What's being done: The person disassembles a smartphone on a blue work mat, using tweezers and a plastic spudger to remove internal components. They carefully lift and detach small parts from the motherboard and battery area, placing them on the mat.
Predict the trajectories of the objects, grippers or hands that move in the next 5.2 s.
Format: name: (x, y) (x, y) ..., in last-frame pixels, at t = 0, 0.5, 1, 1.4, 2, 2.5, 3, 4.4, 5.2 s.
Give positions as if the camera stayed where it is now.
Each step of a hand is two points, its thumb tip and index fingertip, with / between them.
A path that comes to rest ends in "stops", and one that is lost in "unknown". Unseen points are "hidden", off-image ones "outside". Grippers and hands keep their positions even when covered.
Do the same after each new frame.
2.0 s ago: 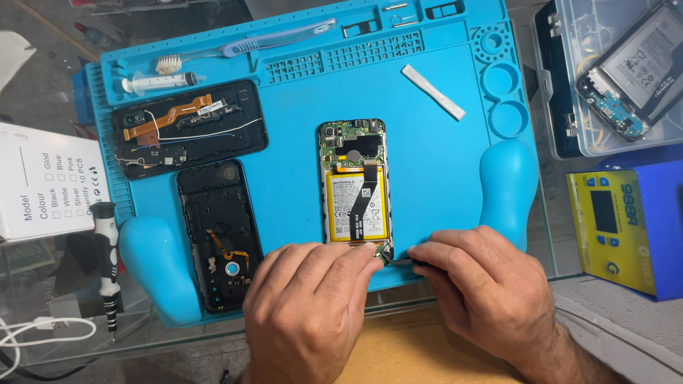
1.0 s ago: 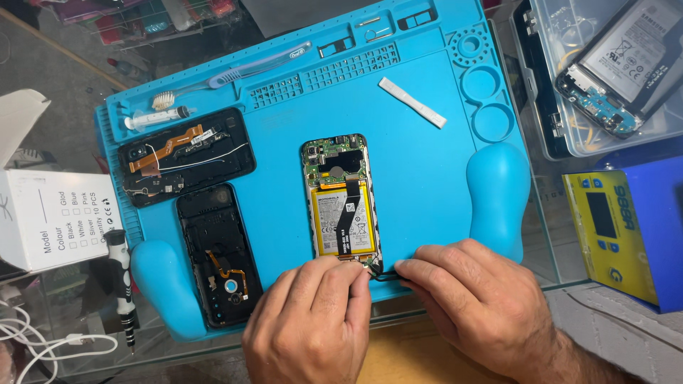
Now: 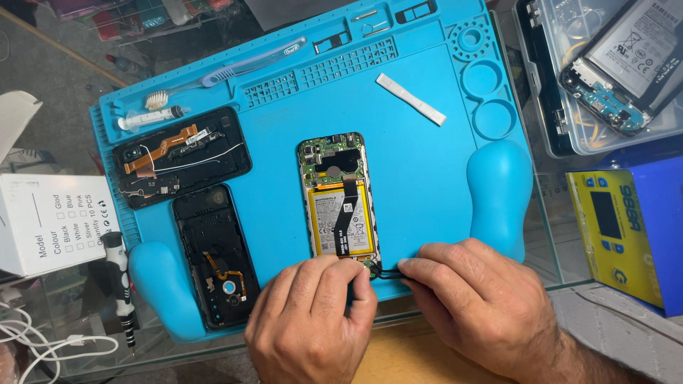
black curved tweezers: (402, 274) (402, 273) (402, 272) (402, 271) (404, 268) (404, 268) (419, 272) (412, 270) (441, 223)
left hand: (354, 256)/(358, 272) (353, 257)/(358, 271) (356, 258)/(358, 270) (353, 260)/(357, 270) (354, 261)/(356, 272) (352, 265)/(353, 272) (218, 357)/(206, 351) (226, 304)/(218, 307) (340, 334)/(329, 329)
right hand: (410, 276)/(406, 262) (410, 277)/(404, 262) (409, 275)/(406, 261) (410, 275)/(408, 262) (411, 276)/(407, 255) (412, 276)/(408, 257) (418, 278)/(415, 257) (406, 270)/(406, 253) (444, 239)/(423, 226)

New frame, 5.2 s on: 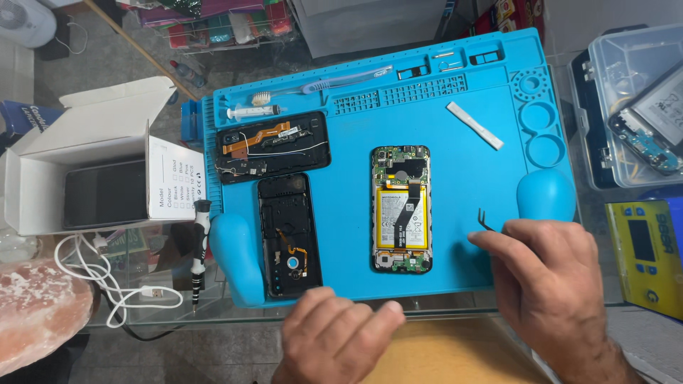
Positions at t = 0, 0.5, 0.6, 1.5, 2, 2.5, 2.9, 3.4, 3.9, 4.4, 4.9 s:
black curved tweezers: (494, 234) (494, 224) (495, 221) (499, 209) (476, 212) (463, 201) stops
left hand: (399, 314)/(392, 306) (423, 336)/(431, 325) (424, 331)/(432, 327) (435, 326)/(434, 325) (359, 172)/(388, 157) (373, 177)/(387, 169) (371, 187)/(397, 183) (386, 226)/(389, 194) (383, 200)/(406, 165) (381, 201)/(390, 200) (389, 195)/(383, 203)
right hand: (494, 249)/(478, 234) (478, 244)/(473, 215) (485, 243)/(477, 213) (493, 231)/(476, 211) (461, 218)/(455, 198) (422, 220)/(420, 192) (448, 226)/(400, 206) (442, 227)/(407, 218) (436, 235)/(392, 221) (450, 226)/(422, 225) (459, 219)/(424, 222)

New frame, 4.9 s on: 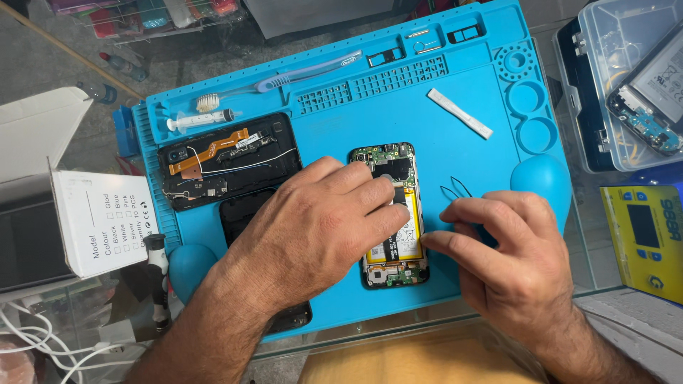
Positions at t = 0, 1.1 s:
left hand: (385, 213)/(379, 223) (358, 201)/(381, 195)
right hand: (466, 232)/(425, 238) (450, 238)/(393, 237)

